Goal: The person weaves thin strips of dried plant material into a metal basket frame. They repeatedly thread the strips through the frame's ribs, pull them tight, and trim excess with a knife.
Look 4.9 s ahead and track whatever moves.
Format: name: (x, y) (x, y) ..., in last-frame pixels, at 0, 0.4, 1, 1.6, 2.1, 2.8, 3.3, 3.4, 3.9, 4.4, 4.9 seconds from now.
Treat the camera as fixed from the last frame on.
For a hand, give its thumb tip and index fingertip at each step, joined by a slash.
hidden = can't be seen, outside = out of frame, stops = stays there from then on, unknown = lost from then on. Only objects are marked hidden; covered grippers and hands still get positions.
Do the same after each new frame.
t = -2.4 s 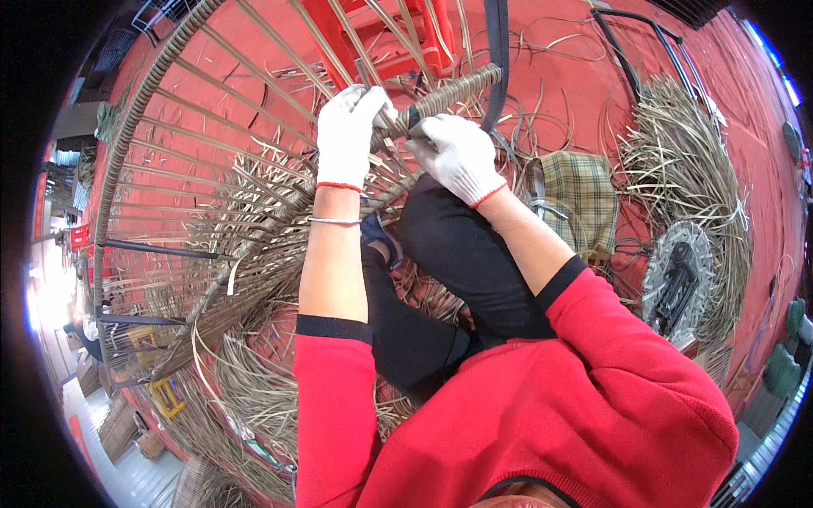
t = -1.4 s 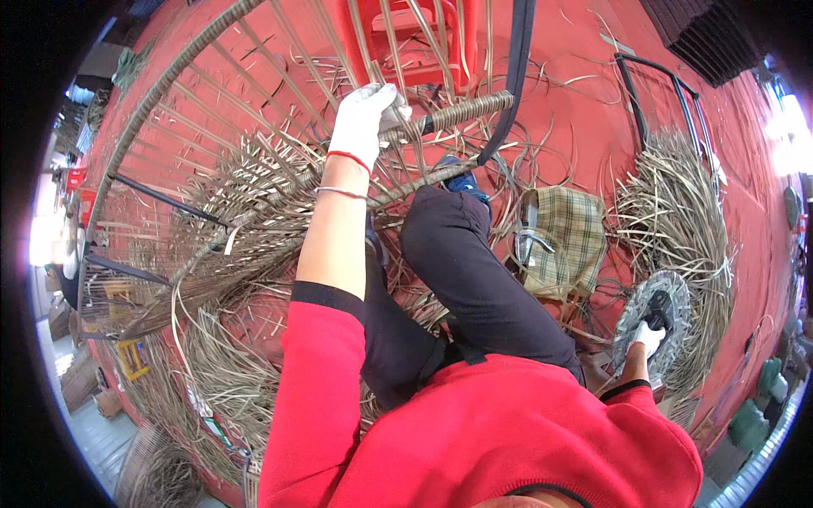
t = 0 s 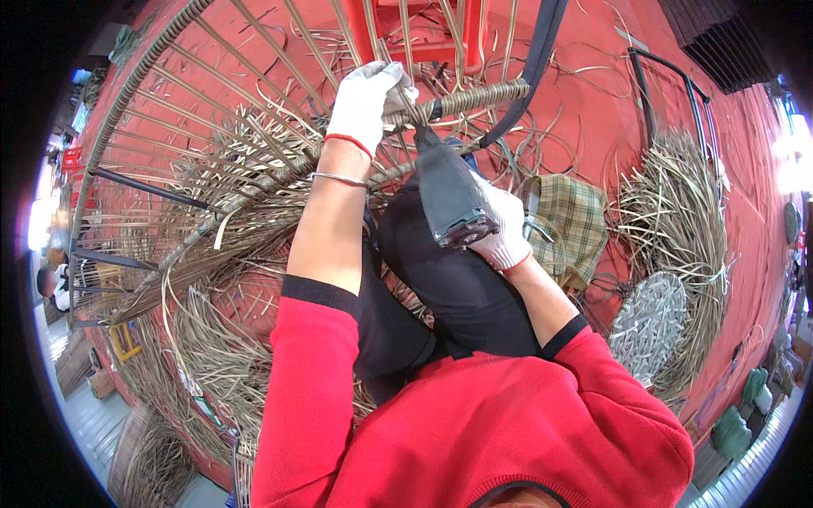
metal basket frame with woven ribs: (248, 152) (248, 152) (250, 145) (232, 165) (220, 189) (209, 219) (193, 354) (190, 347) (196, 343) (195, 328) (164, 337)
black staple gun: (452, 193) (457, 192) (473, 188) (682, 293) (669, 346) (677, 364) stops
long tan weaving strip: (409, 107) (411, 108) (405, 104) hidden hidden (523, 28) outside outside (527, 23) outside (596, 179)
left hand: (397, 65)/(401, 76) (397, 65)/(401, 76) (391, 64)/(395, 74) (431, 126)/(419, 109) (445, 161)/(437, 137) (448, 178)/(444, 158) (521, 56)/outside (515, 33)/outside (483, 33)/outside (478, 37)/outside (462, 41)/outside
right hand: (450, 220)/(459, 169) (459, 201)/(457, 173) (463, 191)/(460, 166) (664, 302)/(680, 299) (651, 281)/(663, 279) outside outside outside outside unknown

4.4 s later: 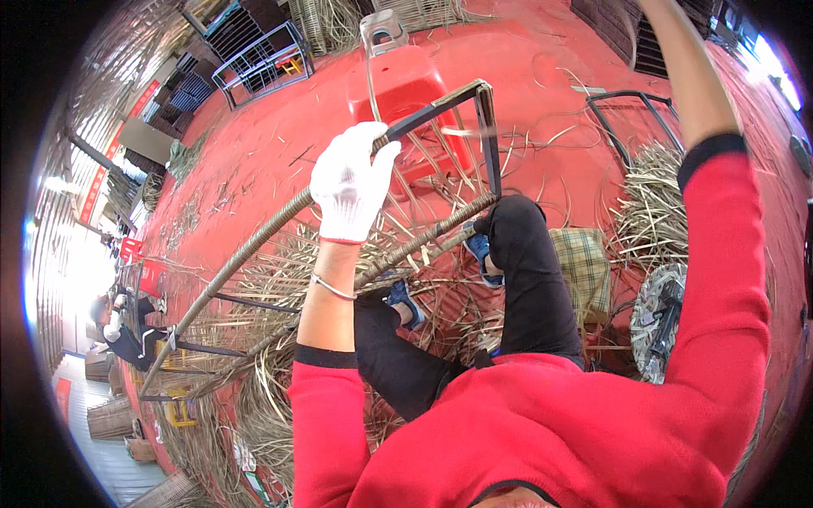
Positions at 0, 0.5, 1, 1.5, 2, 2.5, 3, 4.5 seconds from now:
metal basket frame with woven ribs: (290, 269) (272, 269) (282, 268) (310, 236) (315, 239) (323, 230) stops
long tan weaving strip: (373, 95) (494, 189) (408, 141) (398, 145) (439, 164) (460, 126) (429, 171) (497, 41)
left hand: (393, 147)/(384, 134) (390, 150)/(381, 136) (396, 154)/(388, 130) (390, 118)/(388, 121) (382, 133)/(380, 144) (390, 133)/(378, 134) (398, 151)/(389, 145) (389, 106)/(384, 126)

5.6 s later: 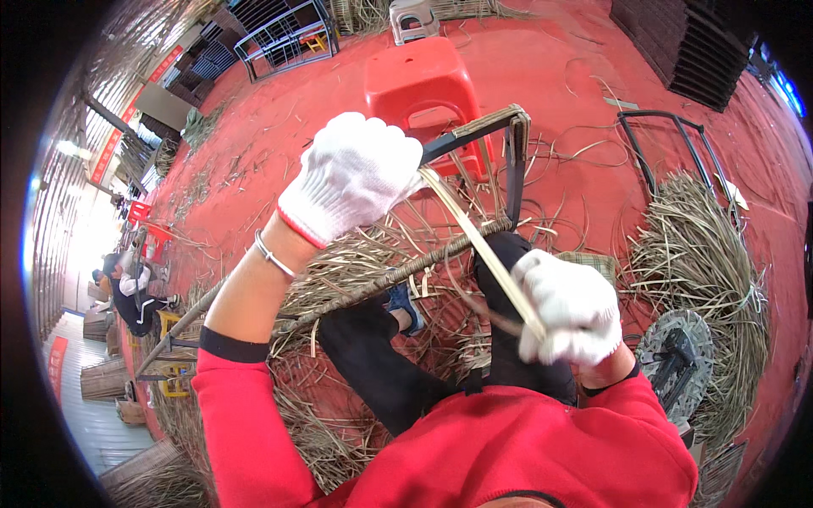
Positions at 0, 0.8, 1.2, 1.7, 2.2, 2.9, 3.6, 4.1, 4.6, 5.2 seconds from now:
metal basket frame with woven ribs: (324, 267) (317, 256) (338, 273) (329, 281) (296, 264) (302, 221) (319, 219) (326, 207) (326, 199) (332, 209)
long tan weaving strip: (485, 251) (523, 223) (530, 211) (526, 214) (487, 216) (555, 162) (440, 220) hidden hidden (452, 245)
left hand: (418, 179)/(391, 168) (399, 161)/(378, 177) (420, 170)/(409, 160) (411, 168)/(404, 153) (440, 229)/(429, 214) (436, 195)/(429, 198) (432, 187)/(431, 189) (431, 204)/(438, 197) (430, 203)/(436, 194) (434, 195)/(435, 196)
right hand: (552, 351)/(539, 352) (402, 176)/(392, 163) (432, 200)/(431, 191) (433, 206)/(429, 197) (447, 233)/(445, 231) (716, 197)/(697, 162) (439, 225)/(443, 222) (460, 264)/(463, 259) (465, 272)/(468, 270) (467, 280)/(471, 282)

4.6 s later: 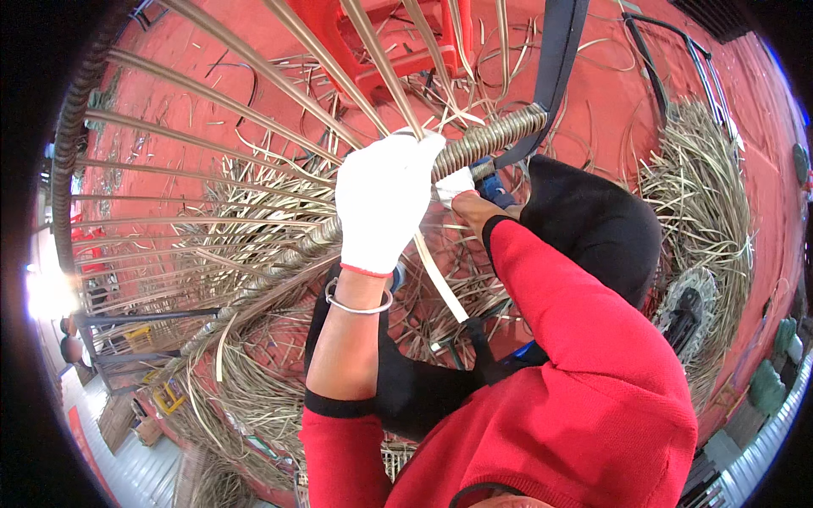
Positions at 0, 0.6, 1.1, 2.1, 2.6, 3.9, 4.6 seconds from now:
metal basket frame with woven ribs: (222, 203) (241, 218) (240, 222) (237, 284) (232, 267) (231, 259) (240, 248)
long tan weaving strip: hidden (441, 187) (437, 197) (456, 203) (438, 180) (428, 148) (458, 201)
left hand: (423, 157)/(433, 137) (431, 143)/(426, 137) (417, 140)/(406, 111) (463, 225)/(446, 186) (459, 202)/(430, 168) (457, 195)/(423, 166) (452, 192)/(433, 160)
right hand: (447, 200)/(449, 195) (453, 213)/(457, 213) (464, 233)/(467, 229) (470, 201)/(472, 201) (464, 180)/(447, 182) (403, 114)/(414, 103) (464, 192)/(468, 177)

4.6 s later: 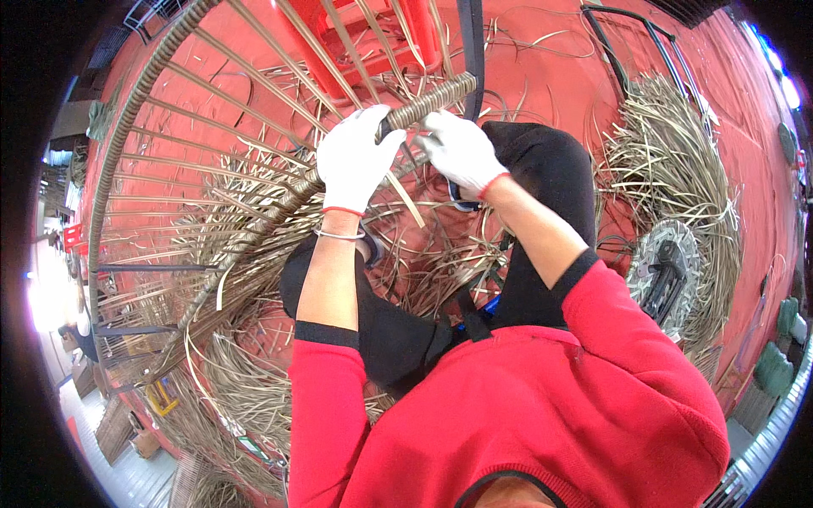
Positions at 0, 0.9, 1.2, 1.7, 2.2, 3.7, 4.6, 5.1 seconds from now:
metal basket frame with woven ribs: (235, 178) (234, 178) (233, 175) (237, 179) (231, 188) (230, 191) (228, 196) (218, 215)
black staple gun: (664, 279) (664, 279) (664, 279) (667, 263) (639, 199) (456, 175) (458, 174) (679, 233)
long tan weaving strip: (409, 146) (397, 127) (403, 152) (404, 149) (400, 145) (402, 146) (403, 147) (412, 140)
left hand: (402, 135)/(385, 112) (392, 129)/(399, 107) (391, 108)/(388, 105) (387, 98)/(383, 97) (388, 97)/(383, 97) (391, 96)/(384, 96) (377, 95)/(380, 98) (407, 127)/(401, 123)
right hand: (414, 139)/(419, 130) (400, 120)/(399, 145) (550, 94)/(535, 105) (653, 274)/(671, 275) (615, 224)/(623, 212) (449, 207)/(455, 163) (462, 184)/(461, 158) (666, 249)/(684, 241)

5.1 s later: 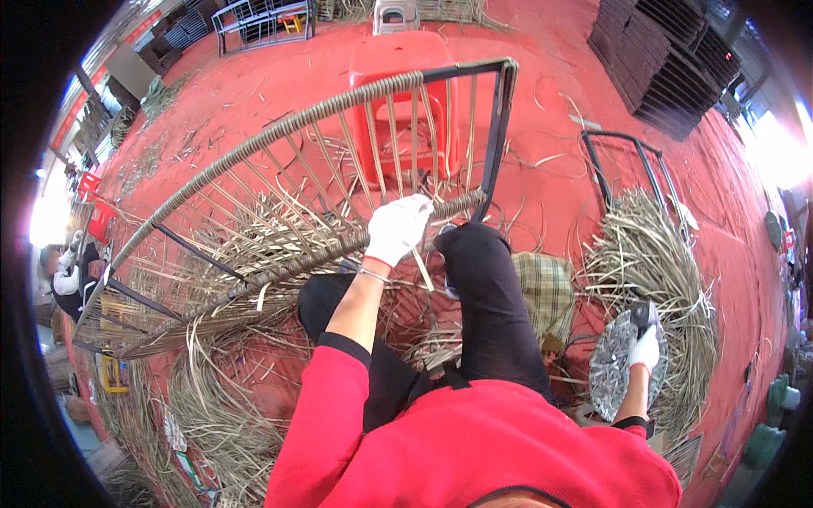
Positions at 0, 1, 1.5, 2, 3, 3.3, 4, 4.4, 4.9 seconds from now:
metal basket frame with woven ribs: (273, 222) (265, 251) (260, 275) (270, 274) (250, 264) (236, 273) (259, 252) (252, 254) (260, 258)
black staple gun: (644, 320) (660, 369) stops
long tan weaving strip: (433, 212) (477, 168) (429, 100) (556, 78) (437, 163) (431, 157) (455, 106) (492, 156) (447, 79)
left hand: (428, 208)/(423, 205) (434, 234)/(432, 229) (442, 176)/(442, 153) (448, 133)/(442, 114) (426, 119)/(429, 120) (422, 121)/(432, 120) (441, 135)/(426, 112) (439, 134)/(437, 107) (454, 132)/(434, 94)
right hand: (631, 334)/(649, 327) (483, 183)/(484, 175) (422, 77)/(431, 78) (634, 14)/(625, 13) (464, 176)/(463, 166) (439, 157)/(441, 149) (466, 77)/(477, 80) (517, 192)/(522, 186) (435, 20)/(454, 23)

